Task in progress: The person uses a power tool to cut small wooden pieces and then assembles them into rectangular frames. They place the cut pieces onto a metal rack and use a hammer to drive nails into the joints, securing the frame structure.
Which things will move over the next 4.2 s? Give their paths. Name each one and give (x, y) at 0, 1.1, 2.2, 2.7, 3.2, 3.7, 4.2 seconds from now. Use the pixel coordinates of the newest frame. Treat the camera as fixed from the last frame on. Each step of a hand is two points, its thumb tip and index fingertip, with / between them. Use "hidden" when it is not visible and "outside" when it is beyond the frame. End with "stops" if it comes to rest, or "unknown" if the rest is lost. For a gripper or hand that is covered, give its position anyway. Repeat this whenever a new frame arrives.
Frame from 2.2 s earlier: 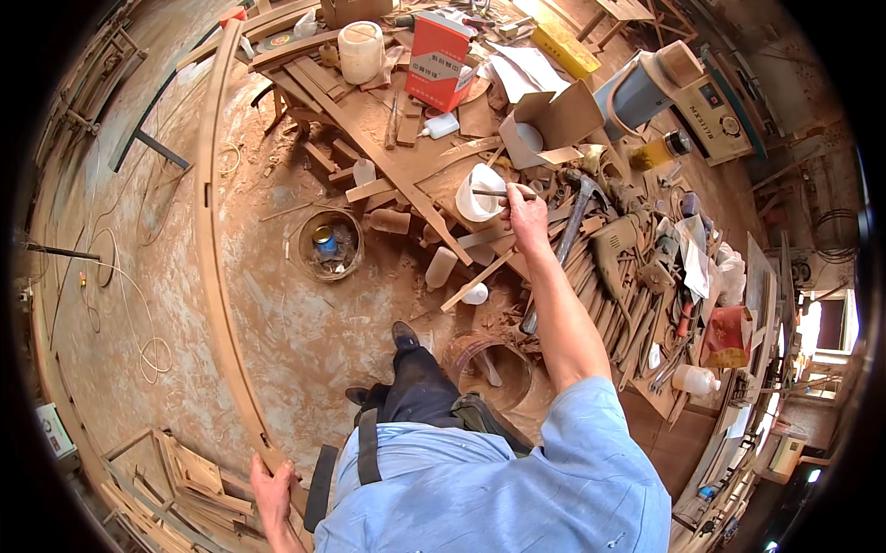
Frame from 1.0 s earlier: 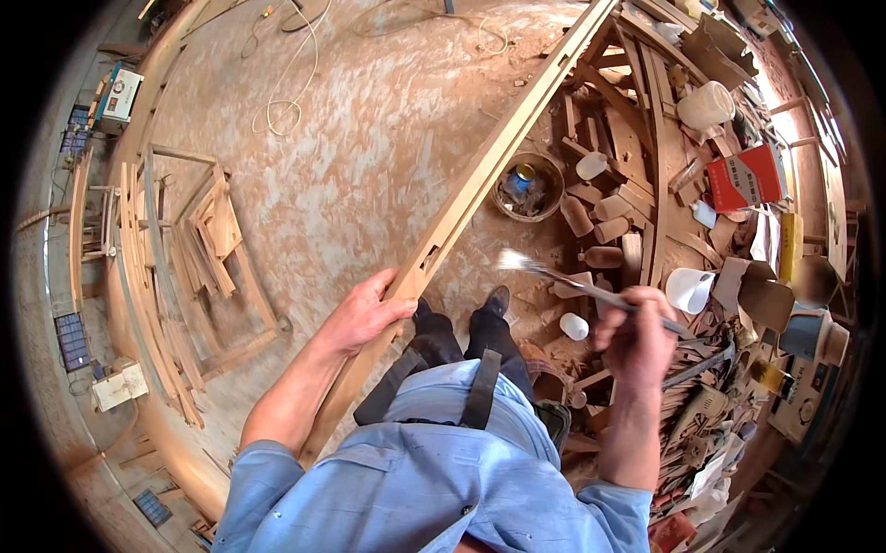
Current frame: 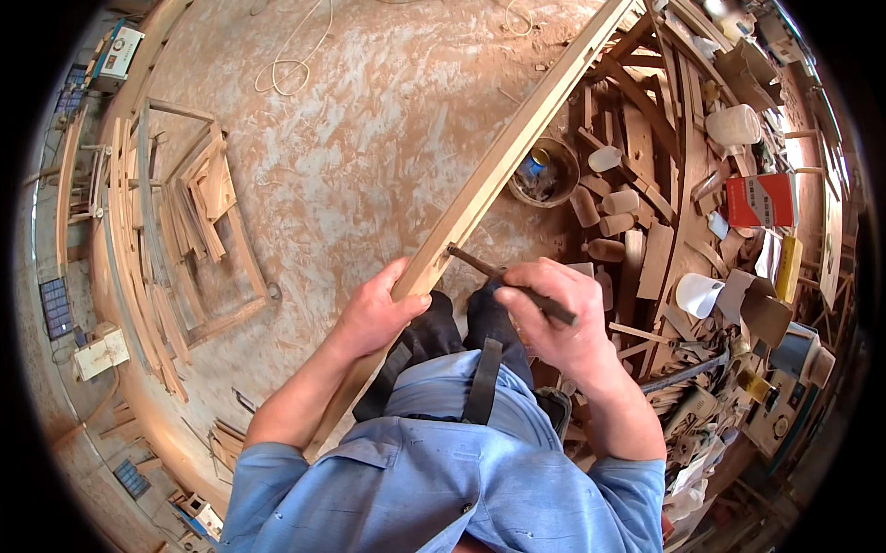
long wooden rail with groove and mortises: (446, 238) (437, 243) (407, 237) (441, 267) (451, 277) (443, 295) (435, 297)
thin dark-handled glue brush: (509, 281) (511, 292) (712, 334) (704, 320) (737, 306) (696, 259) (676, 253)
left hand: (426, 299)/(420, 264) (409, 302)/(420, 277) (375, 325)/(375, 304) (403, 341)/(397, 318) (403, 349)/(401, 322) (398, 362)/(397, 334) (390, 362)/(390, 334)
right hand: (499, 298)/(510, 284) (520, 305)/(520, 300) (722, 339)/(717, 334) (717, 330)/(710, 328) (758, 327)/(750, 323) (717, 264)/(708, 264) (691, 249)/(680, 247)

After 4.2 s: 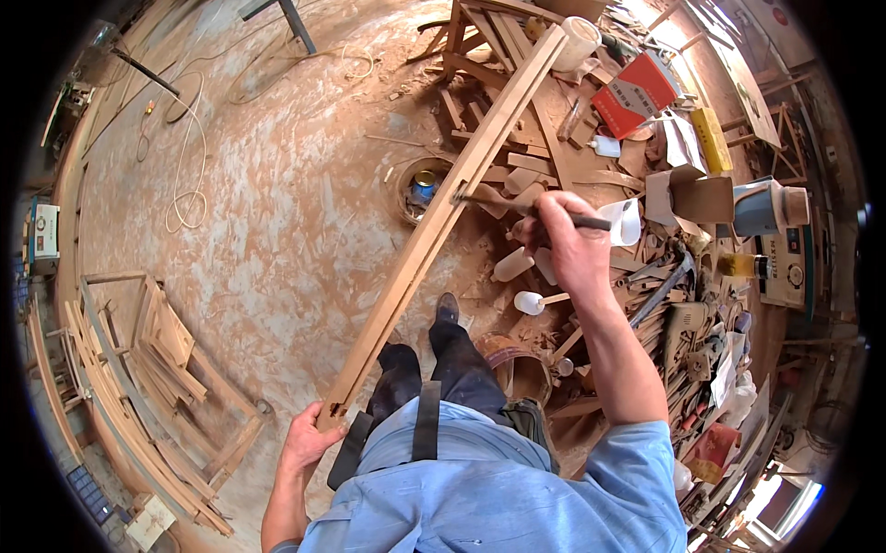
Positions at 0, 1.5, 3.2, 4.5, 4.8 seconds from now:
long wooden rail with groove and mortises: (360, 359) (347, 356) (287, 373) (165, 403) (170, 398)
thin dark-handled glue brush: (529, 210) (497, 207) hidden hidden hidden
left hand: (347, 431)/(339, 407) (334, 431)/(330, 412) (278, 446)/(269, 430) (156, 427)/(156, 426) (154, 421)/(156, 422)
right hand: (541, 198)/(531, 202) (517, 207)/(506, 204) (578, 275)/(566, 263) (179, 246)/(189, 247) (191, 268)/(202, 270)

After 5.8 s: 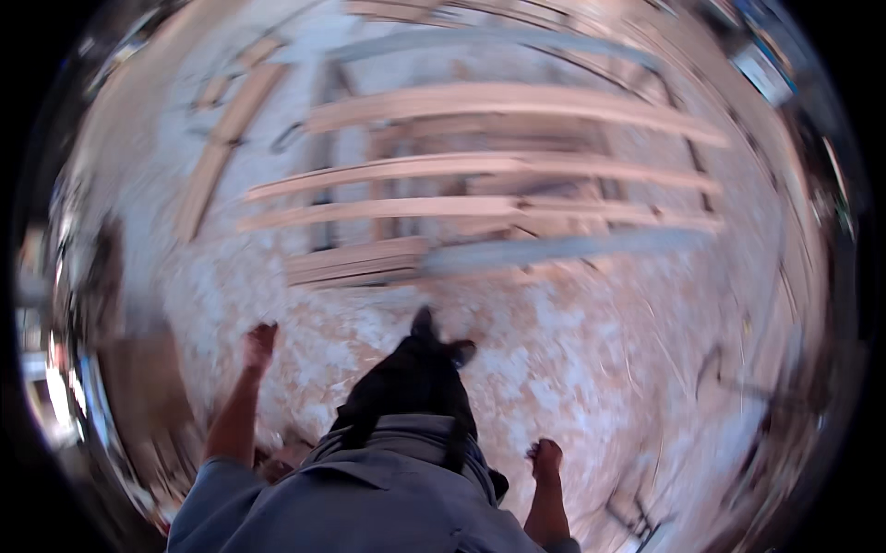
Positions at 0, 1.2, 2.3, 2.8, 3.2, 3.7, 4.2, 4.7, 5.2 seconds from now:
left hand: (270, 330)/(270, 329) (323, 495)/(337, 499) (370, 522)/(373, 518) (277, 485)/(284, 483) (288, 483)/(293, 479) (316, 496)/(324, 494) (348, 525)/(358, 521) (339, 484)/(356, 471) (335, 490)/(351, 471)
right hand: (541, 440)/(537, 439) (304, 319)/(311, 324) (250, 386)/(257, 386) (236, 337)/(241, 340) (234, 330)/(236, 332) (211, 352)/(216, 351) (221, 378)/(224, 378) (202, 421)/(203, 419) (225, 421)/(227, 419)

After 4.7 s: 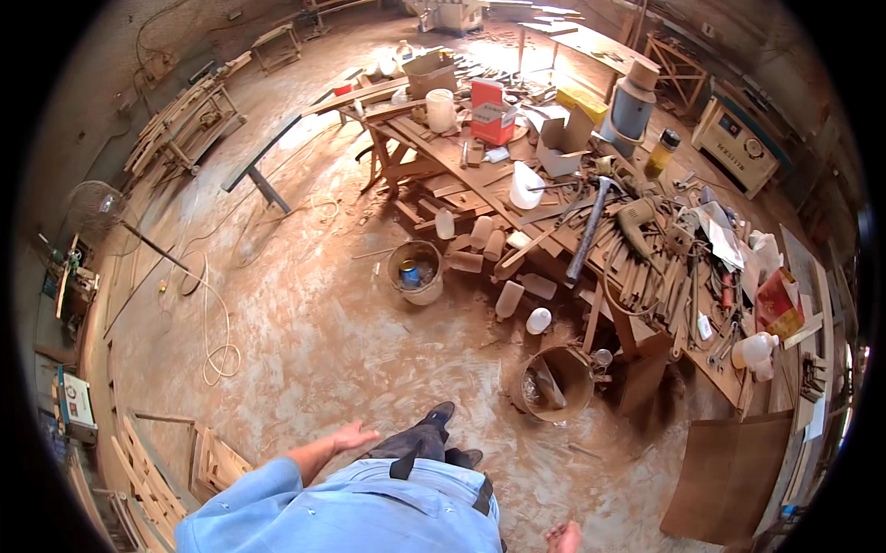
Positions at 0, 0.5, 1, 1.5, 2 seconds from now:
left hand: (378, 436)/(370, 433) (385, 431)/(380, 431) (374, 446)/(375, 446) (342, 420)/(348, 416) (248, 345)/(249, 345)
right hand: (573, 516)/(566, 520) (514, 524)/(505, 527) (480, 531)/(469, 534) (516, 475)/(512, 474) (416, 371)/(410, 371)

